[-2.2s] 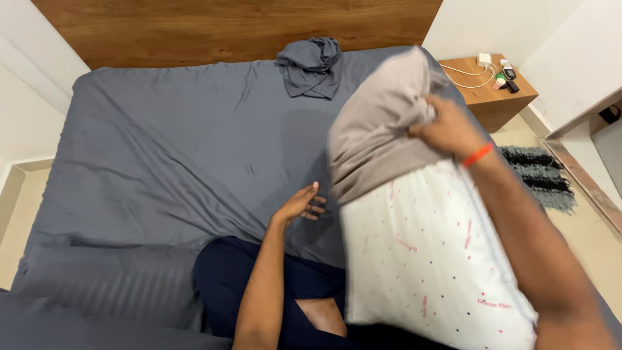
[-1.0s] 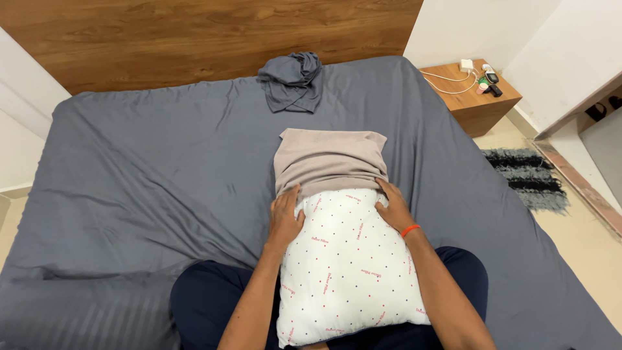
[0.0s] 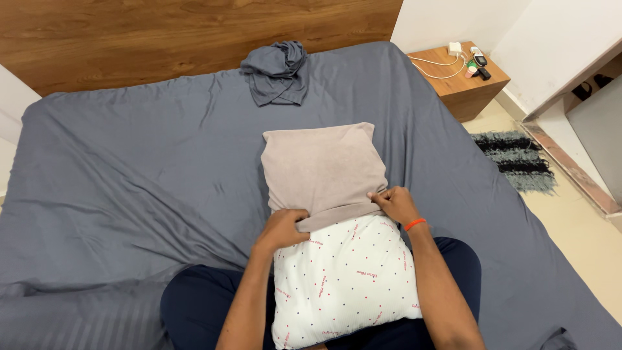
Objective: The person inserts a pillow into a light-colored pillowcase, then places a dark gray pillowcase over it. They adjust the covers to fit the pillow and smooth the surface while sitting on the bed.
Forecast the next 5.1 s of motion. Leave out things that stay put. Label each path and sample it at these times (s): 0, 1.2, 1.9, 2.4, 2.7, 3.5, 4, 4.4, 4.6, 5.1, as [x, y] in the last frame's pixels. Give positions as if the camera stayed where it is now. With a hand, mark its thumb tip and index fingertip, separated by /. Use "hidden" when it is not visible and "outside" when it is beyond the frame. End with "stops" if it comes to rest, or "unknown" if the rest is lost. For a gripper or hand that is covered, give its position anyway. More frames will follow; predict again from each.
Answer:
white dotted pillow: [344, 272] [335, 276] [336, 277] [337, 279] [335, 280] [333, 282] [334, 283] [335, 283] [338, 285] [339, 288]
light beige pillowcase: [325, 175] [313, 183] [307, 188] [306, 187] [305, 192] [308, 192] [310, 194] [313, 196] stops
left hand: [304, 235]/[306, 221] [280, 212]/[276, 219] [278, 219]/[272, 222] [277, 220]/[273, 227] [275, 211]/[271, 215] [273, 209]/[266, 222] [271, 230]/[270, 207] [268, 220]/[269, 217] [274, 227]/[276, 227] [271, 230]/[273, 224]
right hand: [370, 196]/[380, 209] [365, 192]/[367, 198] [367, 197]/[363, 186] [364, 199]/[360, 184] [365, 199]/[363, 200] [366, 198]/[364, 203] [368, 207]/[360, 193] [369, 197]/[367, 200] [374, 195]/[372, 201] [377, 206]/[366, 205]

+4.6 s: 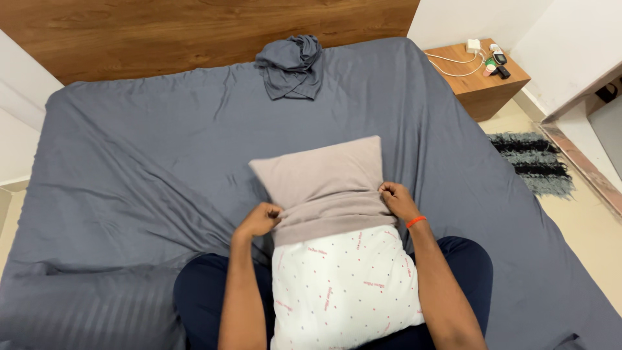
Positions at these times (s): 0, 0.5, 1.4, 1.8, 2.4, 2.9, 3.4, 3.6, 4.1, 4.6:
white dotted pillow: [344, 280] [345, 282] [340, 260] [344, 260] [337, 261] [335, 258] [334, 252] [339, 252] [316, 232] [302, 207]
light beige pillowcase: [325, 190] [324, 193] [331, 172] [323, 174] [325, 176] [324, 163] [320, 169] [323, 170] [325, 125] [294, 136]
left hand: [283, 219]/[284, 220] [279, 222]/[282, 217] [291, 219]/[278, 180] [292, 207]/[287, 198] [285, 204]/[281, 202] [284, 198]/[277, 194] [281, 204]/[264, 192] [288, 218]/[274, 206] [303, 169]/[304, 141] [383, 196]/[382, 177]
right hand: [383, 192]/[381, 197] [386, 203]/[376, 201] [371, 210]/[368, 186] [380, 216]/[370, 181] [368, 199]/[371, 190] [366, 193]/[376, 189] [368, 199]/[373, 182] [373, 201]/[377, 184] [383, 183]/[381, 178] [405, 173]/[390, 179]

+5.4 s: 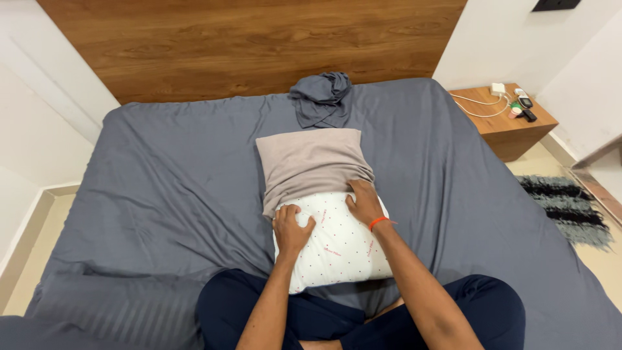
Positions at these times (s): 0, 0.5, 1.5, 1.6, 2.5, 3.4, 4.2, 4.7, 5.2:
white dotted pillow: [330, 236] [332, 252] [338, 245] [338, 245] [339, 248] [345, 252] [338, 251] stops
light beige pillowcase: [314, 165] [324, 176] [321, 171] [321, 171] [319, 176] [324, 177] [329, 174] [334, 176] [335, 176]
left hand: [313, 219]/[300, 212] [293, 216]/[291, 210] [280, 203]/[283, 201] [270, 212]/[276, 202] [283, 214]/[271, 217] [317, 222]/[308, 224] [308, 218]/[304, 215] [312, 212]/[300, 211] [299, 208]/[281, 204]
right hand: [348, 196]/[348, 182] [363, 224]/[361, 215] [297, 223]/[300, 213] [287, 225]/[293, 218] [281, 260]/[288, 231] [398, 220]/[396, 213] [371, 224]/[370, 201] [373, 226]/[375, 209] [374, 222]/[387, 201]

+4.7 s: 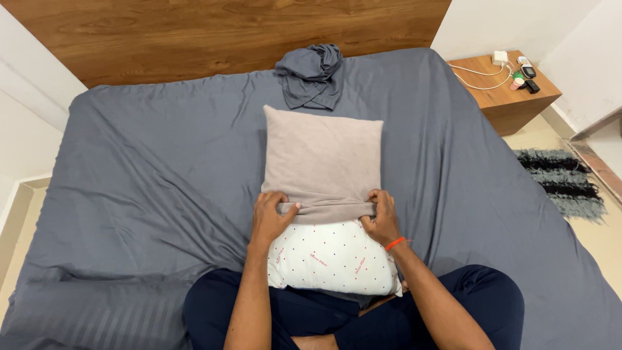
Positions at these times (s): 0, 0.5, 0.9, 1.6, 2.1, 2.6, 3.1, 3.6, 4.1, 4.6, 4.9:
white dotted pillow: [328, 253] [328, 250] [336, 247] [340, 260] [340, 258] [341, 262] [342, 266] [344, 272] [352, 265] [340, 233] [342, 240]
light beige pillowcase: [323, 166] [324, 164] [327, 163] [333, 169] [330, 168] [330, 170] [329, 171] [326, 174] [333, 174] [336, 155] [342, 159]
left hand: [301, 204]/[288, 202] [286, 198]/[267, 193] [286, 195]/[270, 196] [268, 190]/[272, 196] [307, 220]/[307, 198] [318, 222]/[317, 212] [318, 222]/[308, 230] [317, 241]/[299, 236] [301, 253]/[282, 213] [297, 213]/[290, 181] [301, 219]/[305, 189]
right hand: [367, 214]/[370, 196] [368, 209]/[382, 187] [371, 210]/[376, 188] [299, 244]/[289, 195] [389, 222]/[389, 199] [381, 220]/[381, 203] [385, 216]/[384, 206] [381, 218]/[384, 203] [393, 222]/[401, 207] [387, 216]/[395, 182] [380, 221]/[381, 205]

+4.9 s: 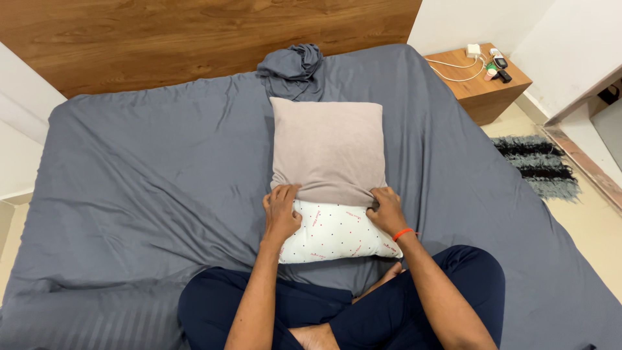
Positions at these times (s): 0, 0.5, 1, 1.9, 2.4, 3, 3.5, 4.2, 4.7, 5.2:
white dotted pillow: [334, 230] [332, 235] [339, 229] [336, 226] [337, 222] [346, 219] [340, 229] [328, 225] [338, 226] [304, 229]
left hand: [293, 213]/[295, 184] [286, 208]/[285, 197] [282, 197]/[273, 186] [284, 191]/[280, 179] [287, 196]/[287, 190] [301, 217]/[299, 202] [296, 229]/[271, 198] [281, 210]/[277, 189] [362, 176]/[381, 163] [397, 203]/[397, 201]
right hand: [370, 209]/[369, 194] [377, 205]/[380, 187] [325, 261]/[315, 237] [336, 248]/[312, 229] [344, 232]/[334, 215] [352, 225]/[342, 207] [332, 243]/[325, 225] [362, 222]/[367, 196] [355, 239]/[370, 190] [360, 222]/[369, 210]

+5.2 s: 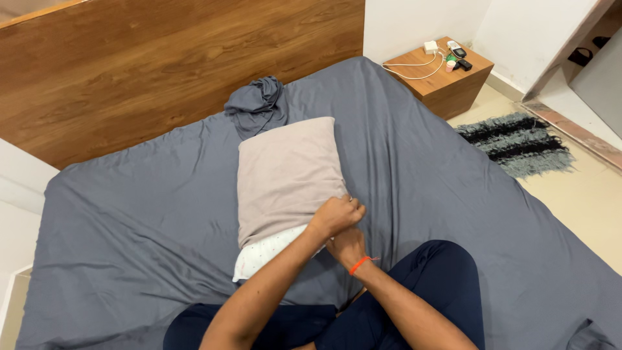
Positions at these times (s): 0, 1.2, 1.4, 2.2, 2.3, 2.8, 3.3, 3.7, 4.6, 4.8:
white dotted pillow: [270, 253] [277, 270] [273, 271] [286, 272] [279, 279] [301, 274] [318, 284] hidden hidden hidden
light beige pillowcase: [290, 181] [295, 196] [293, 197] [298, 195] [298, 199] [291, 201] [301, 194] [300, 207] [297, 177] [281, 145]
left hand: [353, 213]/[354, 211] [251, 247]/[244, 235] [240, 244]/[236, 238] [257, 281]/[253, 281] [254, 279]/[244, 271] [287, 262]/[287, 255] [291, 302]/[290, 297] [268, 249]/[245, 245] [265, 236]/[248, 221] [242, 214]/[215, 201]
right hand: [325, 236]/[334, 224] [330, 322]/[330, 288] [317, 310]/[301, 278] [300, 300]/[285, 261] [304, 299]/[291, 277] [324, 255]/[314, 242] [340, 271]/[329, 267] [339, 279]/[336, 279] [348, 207]/[354, 194] [345, 176]/[358, 162]

